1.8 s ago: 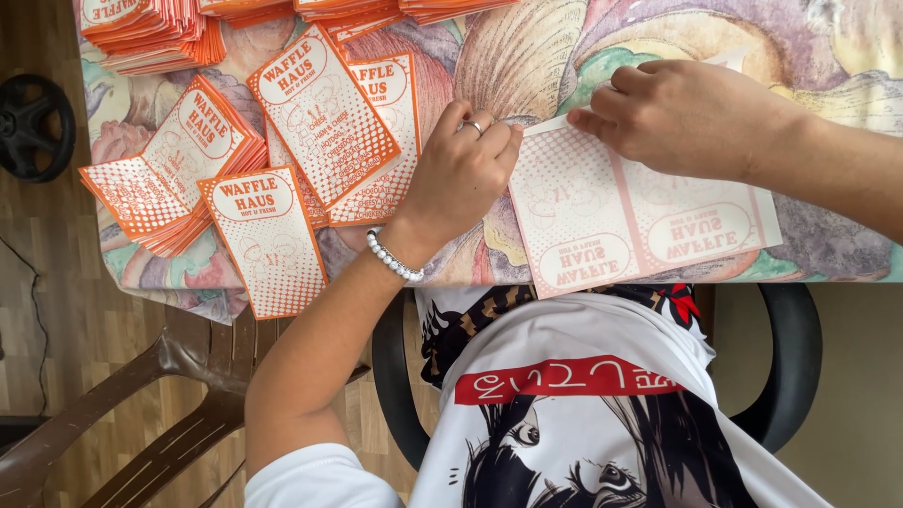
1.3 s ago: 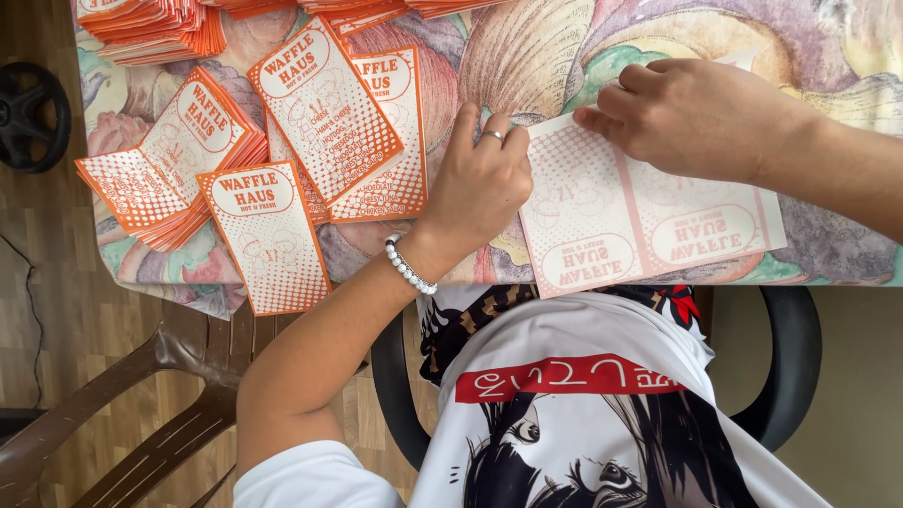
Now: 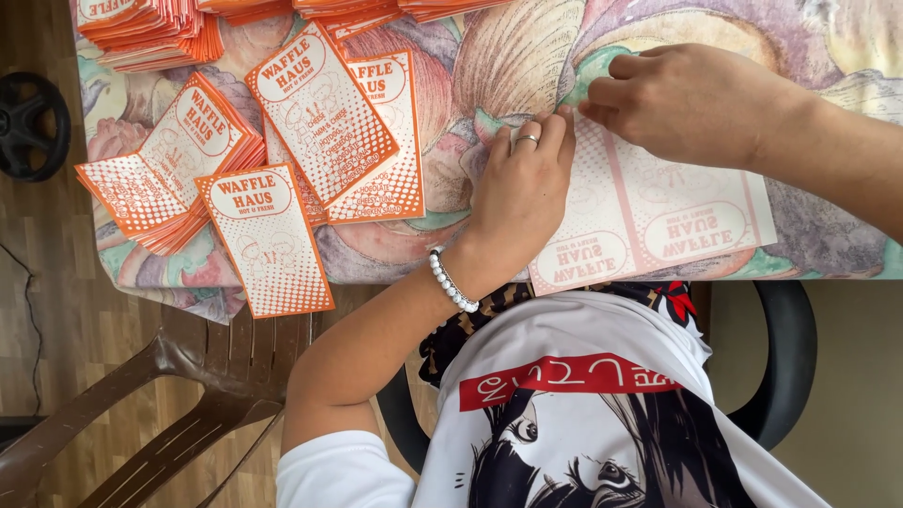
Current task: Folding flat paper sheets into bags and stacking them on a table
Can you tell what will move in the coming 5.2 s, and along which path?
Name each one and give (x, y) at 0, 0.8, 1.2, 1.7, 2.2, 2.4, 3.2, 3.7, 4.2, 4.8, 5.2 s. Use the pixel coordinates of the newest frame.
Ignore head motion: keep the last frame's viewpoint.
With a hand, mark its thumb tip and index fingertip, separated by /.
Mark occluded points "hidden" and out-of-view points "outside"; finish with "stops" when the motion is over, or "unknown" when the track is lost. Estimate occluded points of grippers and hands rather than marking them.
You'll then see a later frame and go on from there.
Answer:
orange and white Waffle Haus paper sheet: (622, 186) (620, 183) (623, 182) (625, 182) (625, 185) (626, 182) (630, 181) (629, 181) (626, 180) (631, 179) (656, 198)
left hand: (553, 157)/(564, 110) (545, 147)/(588, 100) (564, 147)/(602, 91) (592, 142)/(594, 133) (598, 141)/(633, 88) (604, 140)/(643, 78) (628, 130)/(650, 72) (627, 136)/(652, 78) (620, 127)/(642, 82) (649, 80)/(656, 75) (644, 103)/(635, 98)
right hand: (622, 113)/(603, 112) (665, 94)/(649, 92) (704, 84)/(682, 77) (733, 77)/(698, 71) (732, 82)/(712, 85) (730, 79)/(710, 81) (700, 77)/(717, 80) (695, 80)/(722, 79) (783, 28)/(720, 40) (753, 49)/(756, 63) outside

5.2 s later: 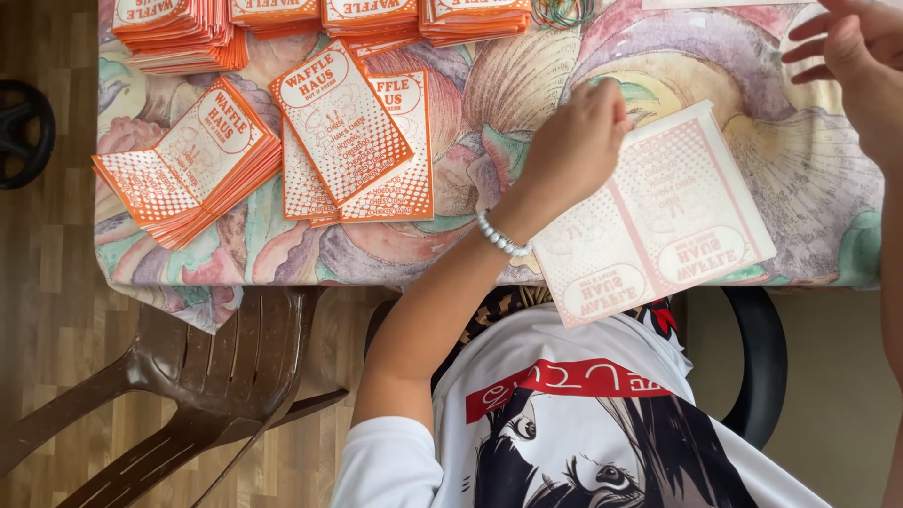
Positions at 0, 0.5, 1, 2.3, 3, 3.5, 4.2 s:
orange and white Waffle Haus paper sheet: (635, 214) (662, 166) (613, 59) (615, 174) (594, 194) (591, 88) (620, 166)
left hand: (624, 131)/(616, 127) (606, 129)/(605, 122) (507, 65)/(529, 52) (545, 178)/(560, 178) (511, 135)/(511, 123) (443, 41)/(461, 37) (469, 98)/(489, 114)
right hand: (832, 22)/outside (868, 51)/outside (636, 31)/outside (600, 48)/outside (511, 105)/(512, 95) unknown

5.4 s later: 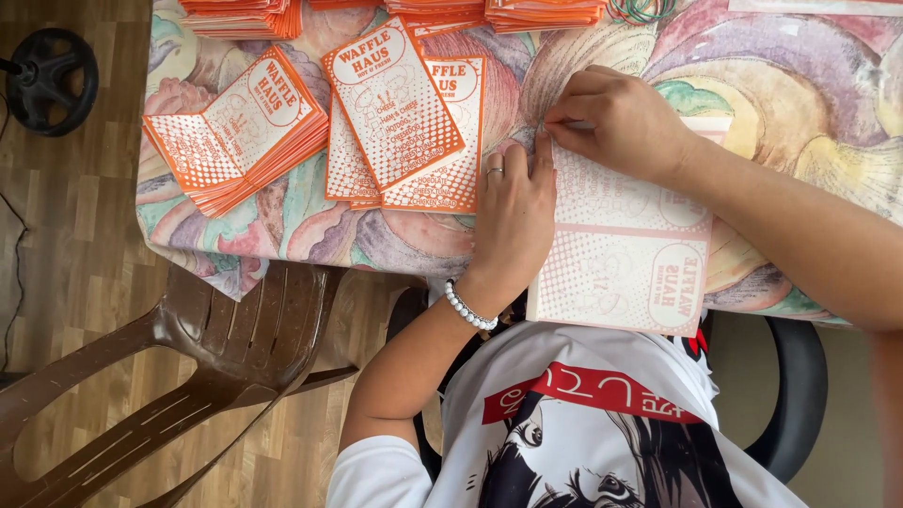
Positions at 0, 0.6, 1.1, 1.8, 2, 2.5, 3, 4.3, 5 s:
left hand: (541, 174)/(542, 133) (540, 175)/(542, 130) (545, 174)/(538, 130) (539, 178)/(537, 128) (540, 174)/(539, 129) (572, 168)/(587, 122) (579, 168)/(607, 127) (584, 174)/(619, 128) (595, 114)/(611, 110)
right hand: (548, 125)/(551, 125) (553, 128)/(553, 131) (577, 146)/(556, 141) (602, 142)/(607, 155) (586, 143)/(594, 143) (629, 132)/(651, 144) (691, 148)/(685, 154) (679, 149)/(674, 141) (718, 126)/(718, 145)

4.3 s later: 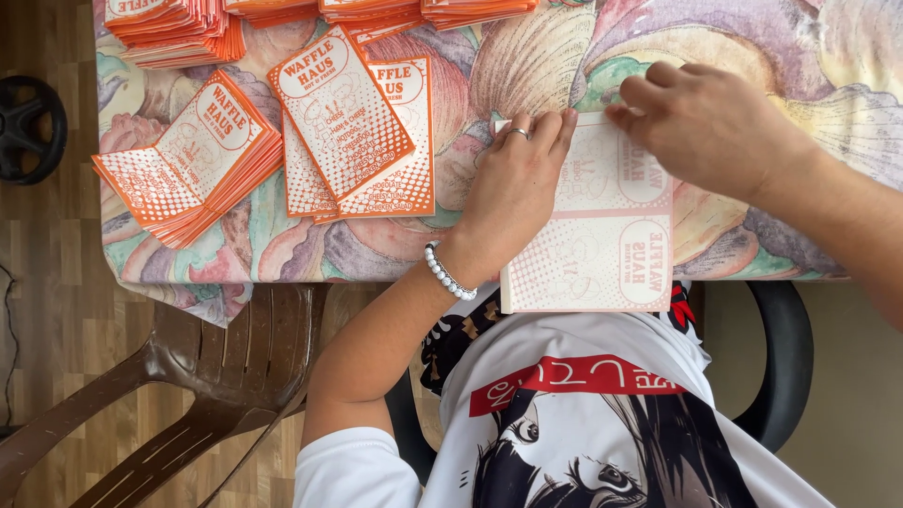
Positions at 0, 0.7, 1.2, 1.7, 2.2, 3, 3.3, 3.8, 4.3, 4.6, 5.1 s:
orange and white Waffle Haus paper sheet: (586, 212) (579, 202) (633, 101) (649, 38) (637, 134) (607, 135) (604, 140) (598, 137) stops
left hand: (544, 160)/(571, 111) (548, 99)/(563, 94) (571, 21)/(545, 3) (530, 85)/(538, 62) (509, 99)/(524, 92) (499, 182)/(511, 164) (508, 189)/(514, 178) (515, 192)/(515, 189) (521, 187)/(515, 191) (527, 172)/(529, 167) (525, 182)/(543, 128)
right hand: (633, 125)/(628, 117) (672, 97)/(675, 116) (661, 95)/(677, 22) (676, 42)/outside (744, 81)/(713, 6) (548, 192)/(563, 194) (541, 196)/(553, 197) (548, 191)/(544, 194) (549, 192)/(542, 197) (550, 192)/(537, 192) (558, 158)/(557, 107)

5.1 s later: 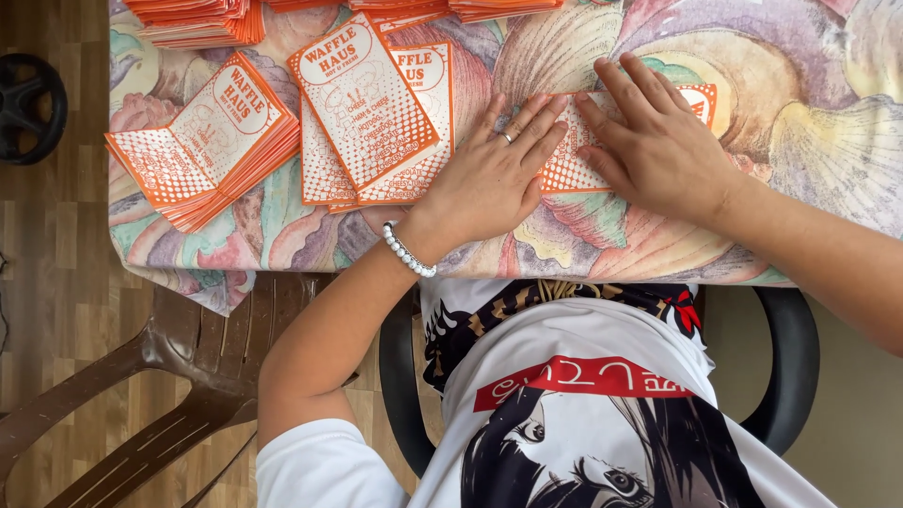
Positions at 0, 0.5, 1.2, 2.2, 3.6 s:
left hand: (543, 179)/(564, 125) (546, 184)/(564, 126) (548, 183)/(565, 128) (543, 180)/(560, 125) (547, 113)/(565, 97)
right hand: (579, 155)/(580, 104) (582, 189)/(583, 120) (623, 198)/(614, 187) (640, 180)/(628, 143) (666, 110)/(686, 81)

